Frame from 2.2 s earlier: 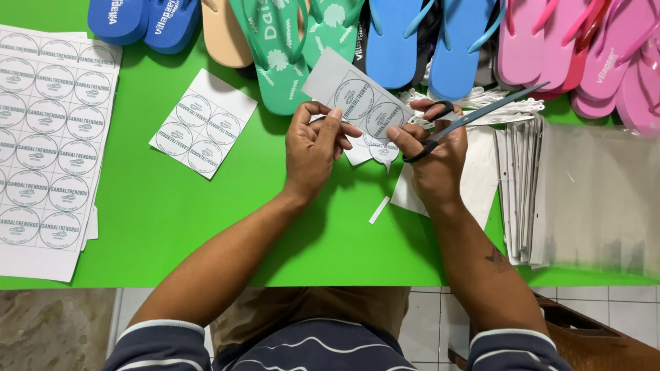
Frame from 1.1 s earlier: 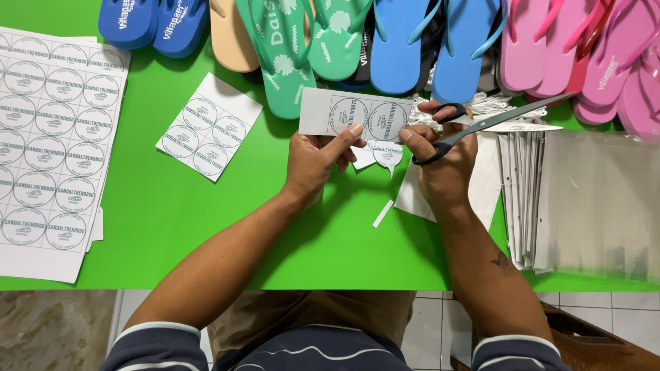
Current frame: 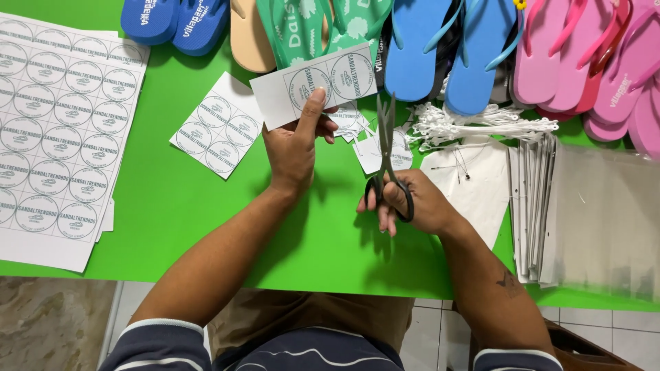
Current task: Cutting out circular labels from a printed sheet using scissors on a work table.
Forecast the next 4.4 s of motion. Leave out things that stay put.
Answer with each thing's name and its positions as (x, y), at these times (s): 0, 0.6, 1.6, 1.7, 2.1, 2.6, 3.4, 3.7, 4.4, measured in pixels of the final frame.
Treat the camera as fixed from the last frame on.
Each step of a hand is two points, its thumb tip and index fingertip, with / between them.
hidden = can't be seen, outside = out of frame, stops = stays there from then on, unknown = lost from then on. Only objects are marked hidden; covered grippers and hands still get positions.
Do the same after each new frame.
black-handled scissors: (387, 168) (372, 179) stops
white paper strip with round labels: (315, 86) (337, 108) (337, 110) (338, 111) (339, 113) (340, 111) (336, 111) (342, 116) (340, 115)
left hand: (320, 94)/(323, 100) (347, 115)/(343, 108) (346, 117)/(342, 109) (348, 117)/(342, 110) (350, 118)/(344, 112) stops
right hand: (383, 180)/(367, 206) (358, 198)/(364, 214) stops

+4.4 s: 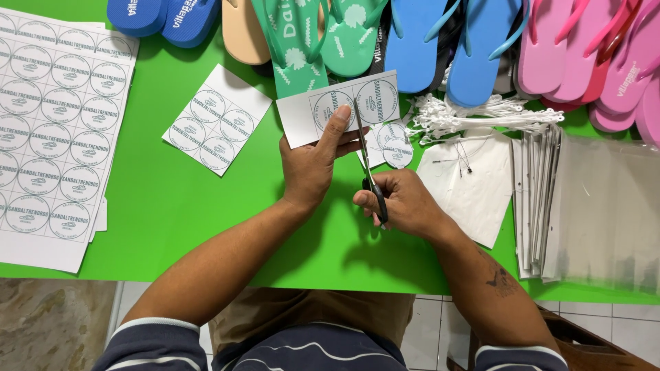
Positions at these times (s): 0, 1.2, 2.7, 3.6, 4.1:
black-handled scissors: (368, 172) (371, 168) (370, 171) (462, 132) (448, 116)
white paper strip with round labels: (337, 109) (344, 116) (339, 122) (341, 143) (327, 155)
small square paper with one round label: hidden hidden hidden (391, 133) (407, 123)
left hand: (349, 111)/(346, 106) (357, 116)/(351, 111) (363, 123)/(352, 113) (371, 136)/(364, 139) (426, 209)/(404, 229)
right hand: (353, 194)/(368, 212) (355, 191)/(368, 209) (351, 192)/(367, 213) (401, 140)/(437, 125) (409, 130)/(440, 124)

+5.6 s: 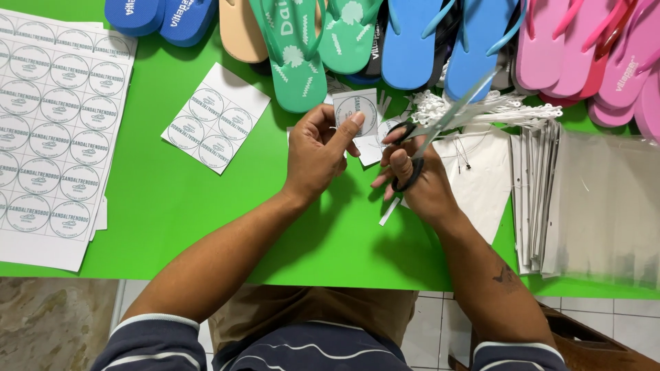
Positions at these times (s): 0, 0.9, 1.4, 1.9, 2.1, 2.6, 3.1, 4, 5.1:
black-handled scissors: (428, 137) (374, 165) stops
small square paper with one round label: (355, 112) (341, 98) (340, 99) (339, 98) (338, 98) (337, 99) (331, 103) (335, 106) (340, 112)
left hand: (361, 113)/(355, 125) (346, 99)/(338, 112) (345, 99)/(338, 111) (345, 100)/(337, 112) (343, 101)/(336, 113) (342, 99)/(336, 110) (340, 94)/(337, 105) (344, 98)/(341, 106) (350, 104)/(347, 110)
right hand: (395, 147)/(386, 143) (360, 182)/(368, 204) stops

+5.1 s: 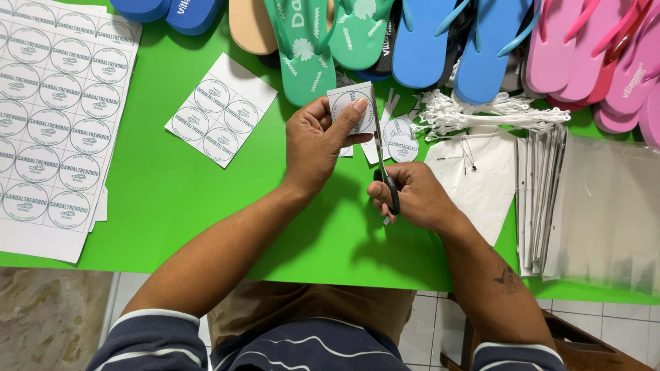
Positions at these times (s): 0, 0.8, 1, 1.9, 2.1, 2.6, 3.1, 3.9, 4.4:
black-handled scissors: (382, 163) (383, 161) (382, 162) (469, 131) (467, 126) (479, 131) (394, 155) (382, 163) (382, 163)
small square paper with one round label: (352, 109) (353, 111) (355, 113) (383, 157) (374, 147) (386, 134) (354, 93) stops
left hand: (363, 101)/(358, 108) (364, 104)/(359, 110) (365, 109)/(360, 114) (397, 159)/(387, 158) (387, 142)/(380, 140) (393, 139)/(385, 143) (362, 99)/(355, 109) stops
right hand: (366, 185)/(376, 204) (366, 184)/(377, 205) (366, 182)/(378, 203) (403, 141)/(433, 125) (398, 144)/(427, 129) (408, 137)/(435, 126) (383, 170)/(369, 187) (370, 183)/(376, 205) (369, 183)/(375, 205)

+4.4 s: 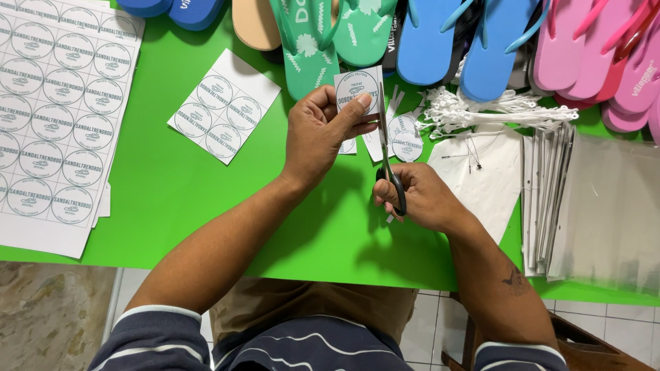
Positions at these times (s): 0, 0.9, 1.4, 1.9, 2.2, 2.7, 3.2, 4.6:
black-handled scissors: (386, 161) (386, 160) (383, 161) (384, 162) (384, 162) (384, 161) (385, 160) (484, 140)
small square paper with one round label: (359, 92) (357, 92) (349, 97) (352, 99) (353, 100) (355, 103) (358, 106) (385, 130)
left hand: (368, 97)/(358, 108) (366, 96)/(357, 106) (364, 88)/(358, 98) (364, 90)/(359, 98) (365, 93)/(360, 101) (367, 95)/(362, 103) (370, 99)/(364, 106) (400, 134)/(389, 137)
right hand: (373, 181)/(378, 203) (372, 180)/(381, 202) (366, 183)/(379, 204) (367, 184)/(379, 204) (367, 182)/(378, 203) (368, 182)/(379, 203) (369, 180)/(380, 202) (407, 142)/(434, 127)

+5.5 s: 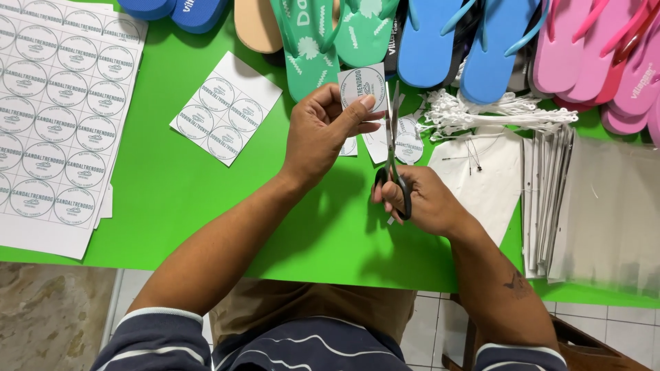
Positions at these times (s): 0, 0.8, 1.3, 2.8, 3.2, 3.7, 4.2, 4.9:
black-handled scissors: (391, 161) (390, 161) (391, 161) (485, 137) (460, 133) (387, 164) stops
small square paper with one round label: (362, 90) (366, 95) (366, 94) (397, 134) (383, 118) (363, 97) stops
left hand: (371, 100)/(364, 108) (374, 104)/(366, 113) (373, 105)/(364, 113) (392, 136)/(386, 138) (391, 124)/(382, 129) (371, 104)/(363, 112) stops
right hand: (380, 183)/(377, 200) (378, 180)/(379, 201) (376, 181)/(379, 202) (412, 140)/(439, 129) (440, 141)/(406, 141) (376, 184)/(372, 200) stops

